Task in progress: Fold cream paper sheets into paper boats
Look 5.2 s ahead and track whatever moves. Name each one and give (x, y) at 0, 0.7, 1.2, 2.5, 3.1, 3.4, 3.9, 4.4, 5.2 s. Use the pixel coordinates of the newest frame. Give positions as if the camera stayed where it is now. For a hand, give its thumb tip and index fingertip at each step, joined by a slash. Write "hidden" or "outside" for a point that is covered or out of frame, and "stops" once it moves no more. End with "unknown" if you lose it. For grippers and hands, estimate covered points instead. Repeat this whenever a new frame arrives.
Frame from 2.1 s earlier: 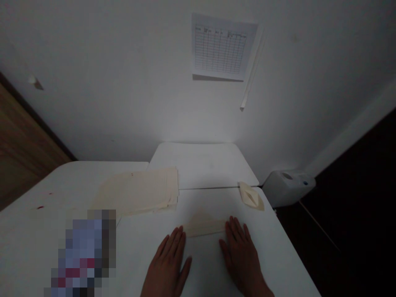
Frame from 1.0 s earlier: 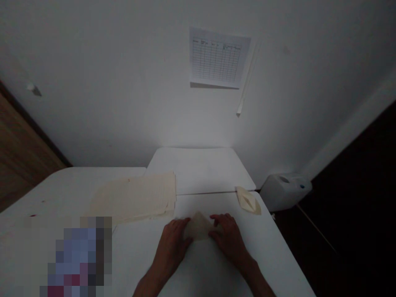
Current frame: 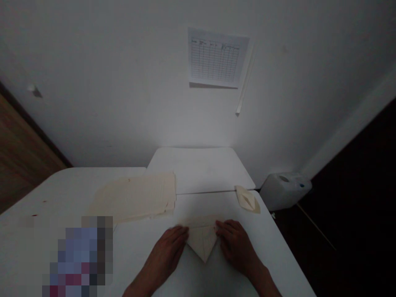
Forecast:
partly folded cream paper sheet: (202, 238) (195, 238) (194, 234) (195, 231) (193, 231) (194, 231) (194, 230) (196, 231) (197, 236)
left hand: (183, 244)/(191, 236) (185, 247)/(191, 246) (187, 245)/(191, 251) (176, 258)/(183, 250) (175, 263)/(186, 248) (173, 264)/(179, 249) (173, 264)/(183, 249) (174, 262)/(182, 247) (174, 264)/(189, 246)
right hand: (224, 239)/(216, 234) (205, 241)/(199, 240) (203, 243)/(197, 244) (196, 253)/(190, 252) (195, 254)/(186, 250) (194, 253)/(187, 250) (195, 255)/(185, 249) (200, 253)/(191, 250) (199, 257)/(192, 250)

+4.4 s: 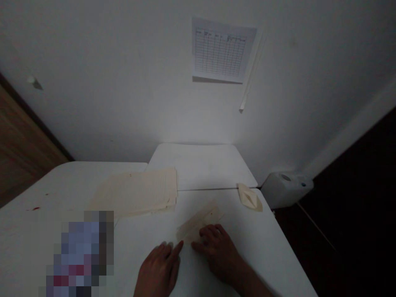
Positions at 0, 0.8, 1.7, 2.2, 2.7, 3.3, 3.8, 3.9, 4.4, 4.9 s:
partly folded cream paper sheet: (197, 227) (199, 232) (199, 229) (198, 232) (197, 224) (197, 221) (198, 218) (199, 217) stops
left hand: (175, 257)/(183, 243) (175, 259)/(190, 242) (172, 257)/(183, 240) (175, 255)/(185, 240) (205, 248)/(212, 242) (212, 236)/(213, 235) (214, 231)/(214, 236) (214, 229)/(214, 234) (211, 227)/(212, 231) (206, 232)/(212, 232)
right hand: (201, 249)/(192, 246) (200, 252)/(193, 246) (200, 252)/(191, 246) (223, 227)/(219, 213) (219, 220)/(213, 209) (217, 221)/(217, 202) (226, 219)/(224, 206) (228, 221)/(225, 210) (226, 236)/(218, 231) (226, 239)/(215, 229)

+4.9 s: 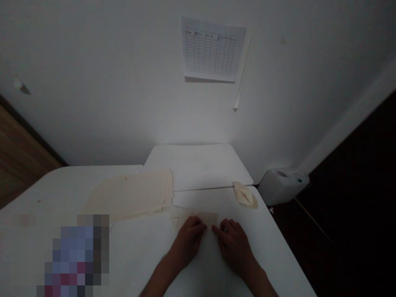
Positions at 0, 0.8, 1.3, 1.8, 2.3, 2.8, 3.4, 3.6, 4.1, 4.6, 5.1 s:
partly folded cream paper sheet: (198, 218) (197, 219) (197, 219) (197, 219) (197, 219) (195, 219) (193, 234) (194, 235) (194, 238) (199, 235) (198, 235)
left hand: (202, 231)/(209, 231) (200, 242)/(211, 238) (199, 243)/(212, 235) (198, 244)/(211, 239) (199, 242)/(209, 242) (196, 240)/(210, 235) (174, 226)/(178, 219) (173, 226)/(177, 229) (166, 236)/(178, 231) (194, 255)/(197, 230) (195, 256)/(200, 234)
right hand: (223, 237)/(212, 228) (222, 237)/(212, 228) (221, 238)/(209, 231) (224, 236)/(214, 227) (224, 234)/(214, 227) (218, 224)/(218, 204) (217, 223)/(211, 222) (219, 222)/(211, 223) (221, 230)/(212, 227) (218, 235)/(212, 230) (208, 236)/(201, 230)

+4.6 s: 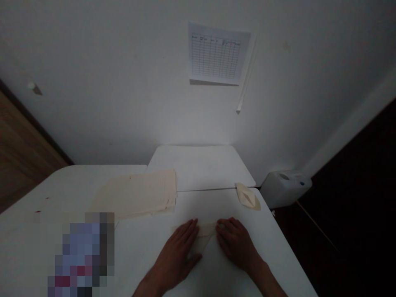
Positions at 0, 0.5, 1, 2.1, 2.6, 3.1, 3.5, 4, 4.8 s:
partly folded cream paper sheet: (202, 235) (201, 235) (200, 239) (197, 238) (198, 237) (202, 235) (204, 215) (201, 225) (194, 226)
left hand: (197, 255)/(199, 230) (198, 256)/(202, 234) (198, 256)/(202, 233) (178, 239)/(181, 234) (179, 233)/(191, 228) (193, 229)/(193, 231) (188, 223)/(196, 219) (180, 238)/(191, 232) (181, 237)/(185, 236)
right hand: (221, 236)/(215, 230) (210, 236)/(204, 230) (207, 240)/(197, 231) (217, 233)/(212, 228) (211, 228)/(208, 224) (212, 225)/(213, 227) (217, 218)/(216, 223) (222, 232)/(216, 230) (207, 243)/(201, 232)

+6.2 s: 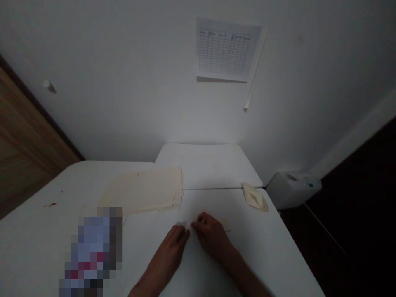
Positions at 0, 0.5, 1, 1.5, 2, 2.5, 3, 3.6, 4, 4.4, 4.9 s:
partly folded cream paper sheet: (195, 225) (195, 226) (195, 227) (195, 228) (200, 227) (212, 223) stops
left hand: (183, 240)/(192, 237) (180, 255)/(189, 241) (179, 257)/(188, 242) (182, 250)/(191, 236) (188, 246)/(192, 244) (204, 222)/(203, 226) (207, 224)/(211, 223) (207, 224)/(213, 216) (205, 227)/(214, 220) (206, 228)/(217, 226) (207, 228)/(216, 227)
right hand: (197, 228)/(192, 228) (194, 233)/(186, 231) (193, 234)/(186, 232) (199, 230)/(191, 226) (211, 227)/(207, 223) (224, 226)/(222, 214) (223, 225)/(219, 210) (223, 222)/(217, 221) (225, 223)/(217, 224) (226, 227)/(218, 227) (222, 222)/(217, 222)

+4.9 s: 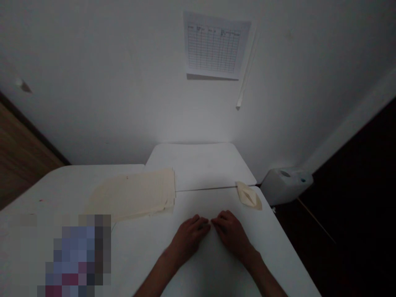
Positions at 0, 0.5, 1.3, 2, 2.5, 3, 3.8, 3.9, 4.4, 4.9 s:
partly folded cream paper sheet: (208, 225) (208, 225) (208, 226) (202, 230) (195, 233) (196, 230) (194, 220) (194, 220) (197, 214) (197, 215)
left hand: (201, 230)/(211, 229) (201, 231)/(210, 229) (201, 232)/(211, 227) (193, 227)/(197, 222) (184, 255)/(183, 247) (175, 252)/(180, 244) (179, 223)/(184, 211) (180, 222)/(186, 212) (179, 218)/(177, 215) (180, 219)/(183, 216)
right hand: (216, 224)/(211, 224) (220, 227)/(212, 223) (218, 229)/(208, 222) (218, 226)/(218, 225) (218, 231)/(219, 230) (212, 238)/(212, 230) (209, 222)/(205, 221) (209, 221)/(204, 220) (217, 217)/(214, 212) (217, 217)/(215, 217)

